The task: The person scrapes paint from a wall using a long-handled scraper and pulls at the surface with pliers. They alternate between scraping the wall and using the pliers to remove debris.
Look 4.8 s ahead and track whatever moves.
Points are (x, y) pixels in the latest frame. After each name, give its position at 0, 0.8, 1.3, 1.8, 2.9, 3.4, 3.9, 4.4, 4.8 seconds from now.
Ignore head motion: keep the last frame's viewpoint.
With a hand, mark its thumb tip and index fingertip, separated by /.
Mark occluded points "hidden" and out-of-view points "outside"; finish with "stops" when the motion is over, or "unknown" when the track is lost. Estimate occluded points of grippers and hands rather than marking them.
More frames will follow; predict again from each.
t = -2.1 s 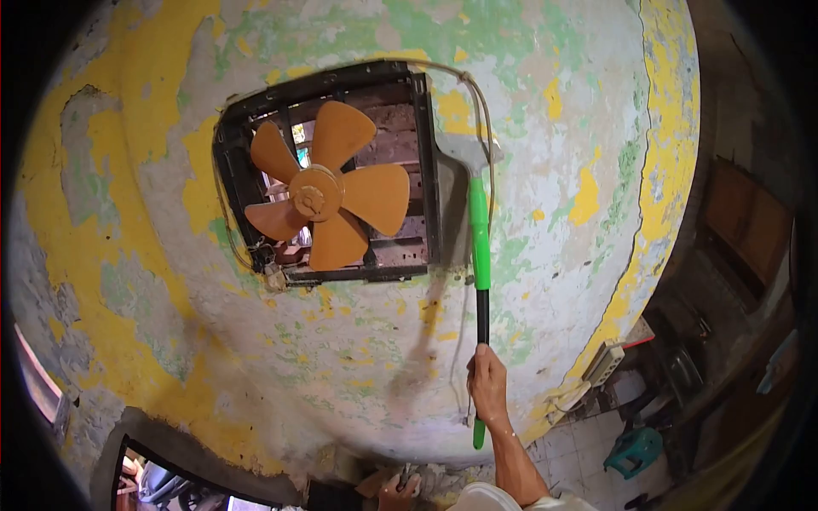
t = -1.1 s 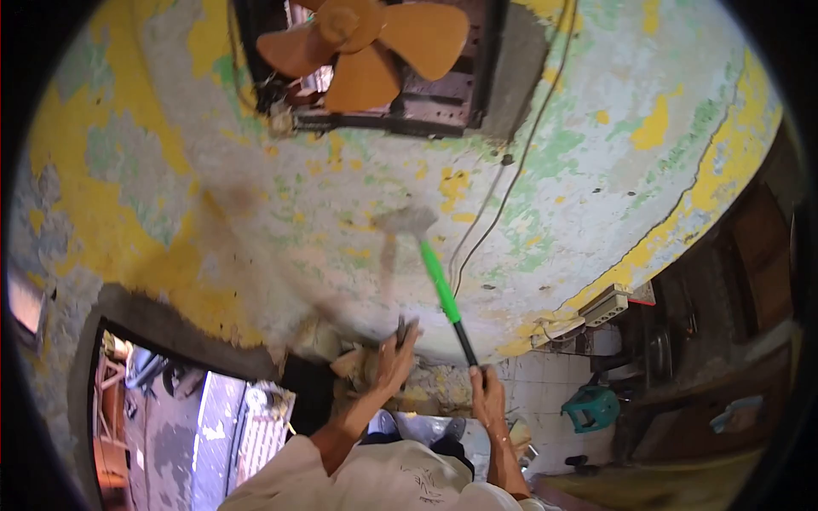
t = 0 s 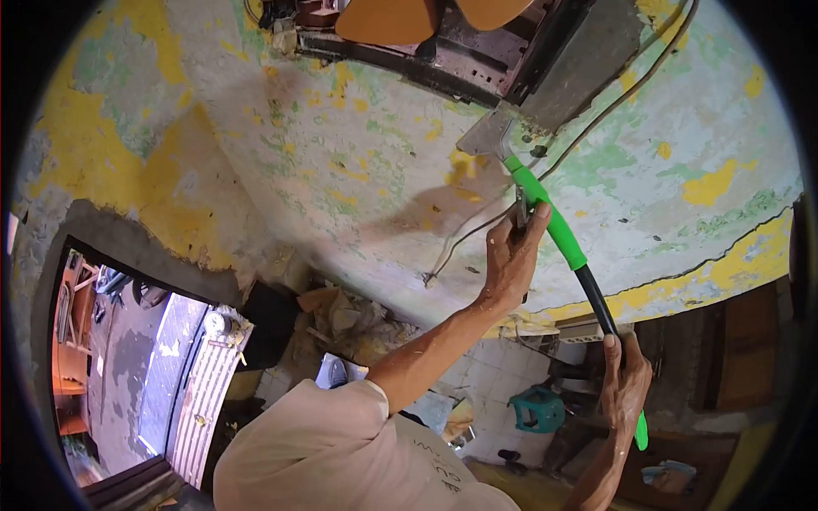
long green and black scraper: (580, 267) (558, 262) (484, 218) (457, 199) (416, 241) (392, 207) (379, 209) (359, 195) (320, 157)
pliers with red and black handles: (520, 217) (501, 216) (421, 176) (394, 166) (364, 185) (339, 160) (331, 159) (312, 152) (275, 125)
left hand: (541, 206)/(538, 228) (516, 203)/(512, 225) (436, 160)/(441, 186) (415, 152)/(421, 180) (380, 169)/(384, 177) (351, 144)/(362, 161) (342, 146)/(353, 166) (319, 130)/(330, 156) (285, 108)/(297, 132)
right hand: (612, 334)/(617, 354) (581, 320)/(588, 337) (518, 287)/(532, 305) (502, 271)/(520, 291) (446, 299)/(441, 301) (424, 269)/(432, 266) (405, 276)/(421, 268) (387, 257)/(409, 252) (356, 220)/(371, 215)

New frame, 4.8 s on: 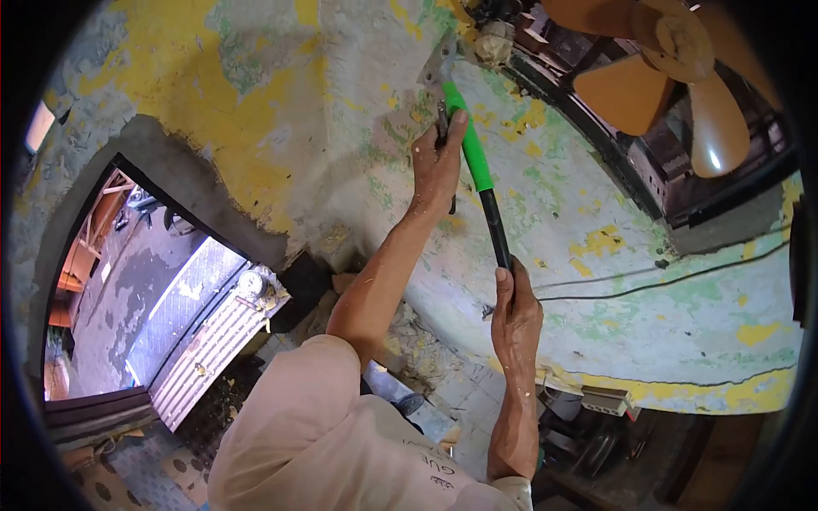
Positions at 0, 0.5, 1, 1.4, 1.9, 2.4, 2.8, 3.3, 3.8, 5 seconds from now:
long green and black scraper: (486, 190) (471, 169) (488, 292) (479, 296) (480, 281) (469, 268) (436, 228) (424, 191) (475, 221) (379, 190)
pliers with red and black handles: (442, 130) (427, 107) (468, 239) (455, 245) (451, 237) (439, 229) (399, 190) (382, 151) (438, 169) (353, 154)
left hand: (464, 119)/(462, 148) (445, 96)/(446, 125) (485, 224)/(481, 243) (468, 231)/(469, 254) (461, 221)/(469, 233) (450, 210)/(448, 212) (418, 179)/(415, 181) (403, 141)/(400, 143) (453, 152)/(442, 150) (366, 142)/(365, 151)
right hand: (506, 273)/(510, 266) (491, 245)/(499, 238) (484, 367)/(487, 358) (490, 445)/(499, 430) (506, 431)/(513, 415) (496, 415)/(504, 396) (479, 386)/(486, 369) (479, 363)/(486, 344) (502, 394)/(511, 376) (417, 352)/(426, 332)

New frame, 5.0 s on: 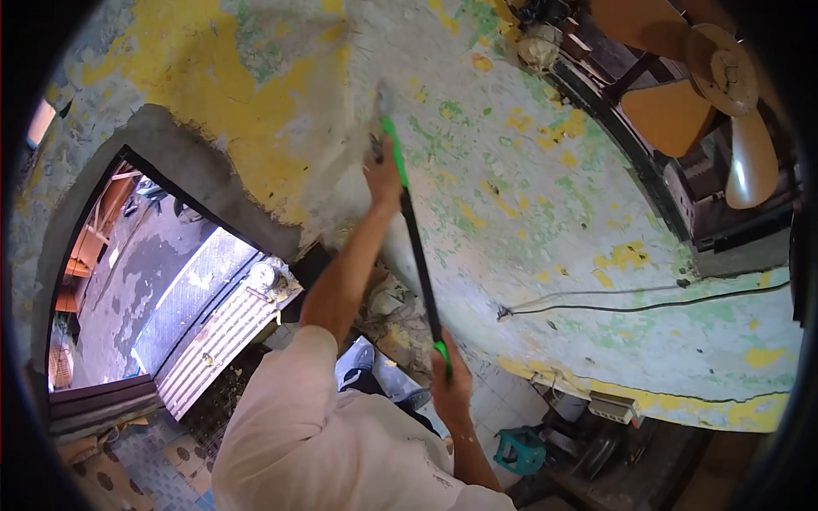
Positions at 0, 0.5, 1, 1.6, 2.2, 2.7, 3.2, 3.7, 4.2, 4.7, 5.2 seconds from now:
long green and black scraper: (405, 189) (477, 277) (506, 289) (496, 291) (526, 324) (503, 283) (488, 259) (454, 291) (575, 375) (568, 355) (523, 327)
pliers with red and black handles: (377, 149) (451, 238) (475, 247) (467, 256) (495, 284) (469, 256) (460, 237) (426, 259) (547, 369) (543, 351) (501, 326)
left hand: (392, 138)/(388, 146) (467, 228)/(462, 230) (486, 230)/(480, 231) (474, 239)/(470, 244) (506, 272)/(504, 279) (480, 240)/(485, 246) (467, 216)/(477, 222) (435, 246)/(441, 254) (557, 323)/(562, 333) (546, 309)/(551, 324) (503, 288)/(509, 298)
right hand: (438, 358)/(447, 338) (504, 421)/(511, 407) (526, 432)/(535, 415) (536, 437)/(544, 421) (537, 481)/(551, 461) (590, 450)/(606, 420) (589, 413)/(598, 388) (513, 421)/(526, 403) outside/(612, 507) (606, 494)/(623, 475) (562, 452)/(575, 438)

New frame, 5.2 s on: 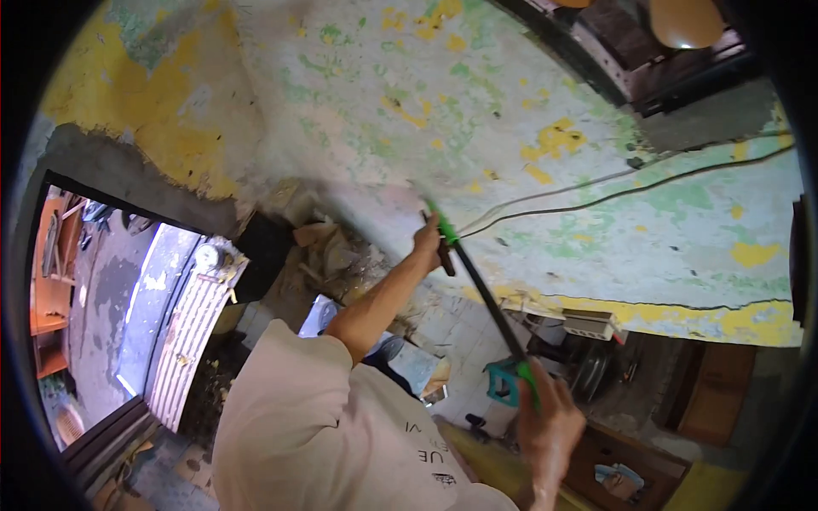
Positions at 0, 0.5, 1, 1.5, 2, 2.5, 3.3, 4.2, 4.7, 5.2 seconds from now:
long green and black scraper: (456, 243) (396, 224) (443, 331) (600, 303) (598, 275) (596, 269) (602, 299) (610, 299) (626, 302) (643, 311)
pliers with red and black handles: (442, 250) (373, 220) (424, 327) (472, 341) (377, 297) (354, 258) (527, 105) stops
left hand: (435, 208)/(445, 218) (379, 203)/(388, 211) (441, 297)/(437, 305) (485, 354)/(474, 341) (394, 310)/(388, 305) (375, 258)/(368, 247) (536, 101)/(571, 70) (533, 104)/(576, 74) (530, 110)/(563, 68) (524, 106)/(572, 71)
right hand: (526, 382)/(538, 363) (447, 328)/(457, 313) (463, 412)/(464, 402) (517, 378)/(500, 366) (541, 336)/(542, 313) (550, 321)/(549, 301) (562, 343)/(564, 328) (565, 352)/(554, 332) (584, 349)/(559, 344) (589, 360)/(592, 343)

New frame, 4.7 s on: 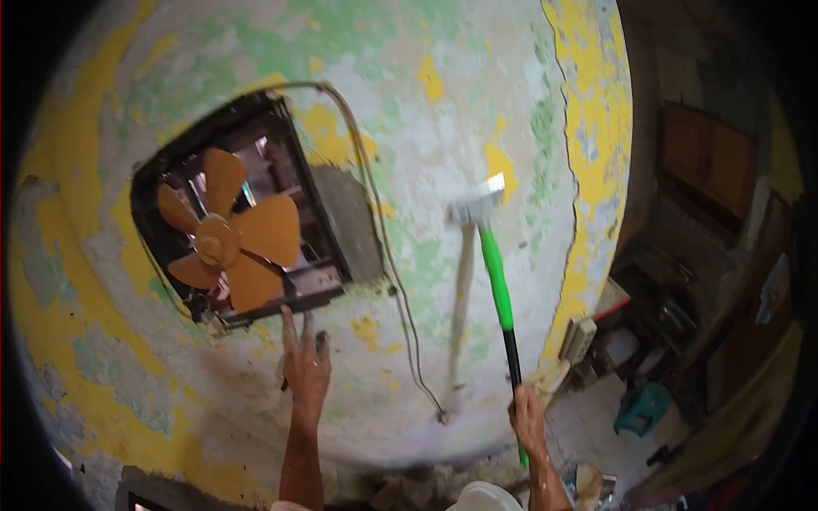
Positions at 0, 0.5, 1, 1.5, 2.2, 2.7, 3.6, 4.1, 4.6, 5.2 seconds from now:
long green and black scraper: (509, 330) (525, 315) (518, 335) (508, 304) (509, 309) (513, 333) (614, 265) (646, 108) (605, 365) (571, 331)
pliers with red and black handles: (318, 345) (314, 348) (318, 347) (319, 347) (318, 348) (319, 348) (459, 165) (451, 170) (451, 187) hidden
left hand: (324, 343)/(307, 314) (318, 346)/(306, 315) (322, 346)/(305, 314) (326, 348)/(308, 318) (325, 344)/(308, 315) (323, 343)/(312, 312) (467, 155)/(451, 112) (461, 165)/(445, 123) (462, 186)/(445, 144) (444, 485)/(428, 484)
right hand: (520, 387)/(510, 402) (532, 385)/(533, 372) (529, 398)/(541, 377) (519, 374)/(524, 355) (521, 374)/(526, 353) (522, 388)/(525, 370) (624, 318)/(623, 308) (664, 183)/(654, 187) (623, 404)/(620, 398) (593, 372)/(591, 360)

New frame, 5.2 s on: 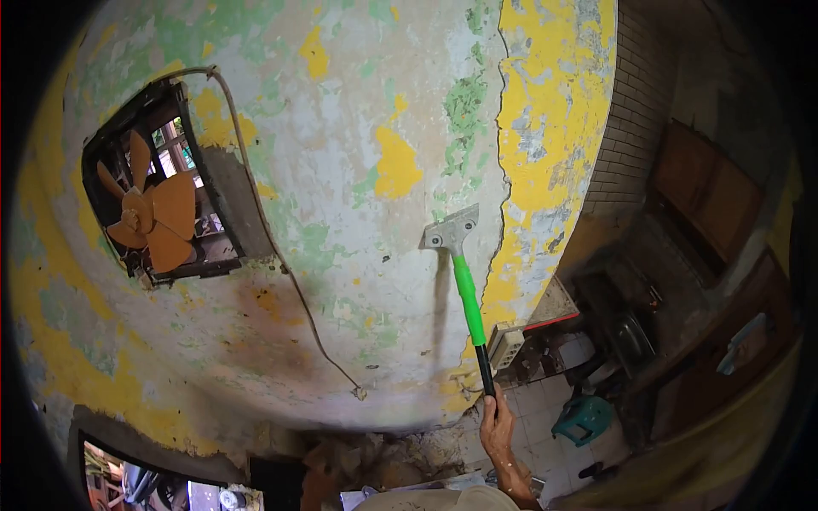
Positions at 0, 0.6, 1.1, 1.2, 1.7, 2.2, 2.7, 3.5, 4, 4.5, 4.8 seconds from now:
long green and black scraper: (479, 345) (466, 328) (471, 261) (474, 297) (484, 255) (484, 168) (461, 273) (361, 267) (314, 285) (251, 157) (307, 280)
pliers with red and black handles: hidden hidden hidden hidden hidden hidden hidden (358, 448) (337, 459) (291, 430) (332, 450)
left hand: (339, 462)/(326, 457) (338, 470)/(328, 470) (336, 463)/(327, 463) (336, 461)/(327, 461) (334, 459)/(326, 460) (333, 462)/(326, 462) (329, 466)/(324, 466) (373, 446)/(368, 444) (351, 459)/(347, 455) (304, 437)/(306, 393) (346, 449)/(344, 427)
right hand: (492, 397)/(495, 382) (476, 378)/(475, 365) (487, 346)/(480, 336) (485, 359)/(477, 349) (495, 333)/(481, 337) (509, 278)/(486, 287) (476, 350)/(464, 348) (356, 348)/(349, 330) (283, 215)/(286, 233) outside/(270, 36) (272, 182)/(288, 218)

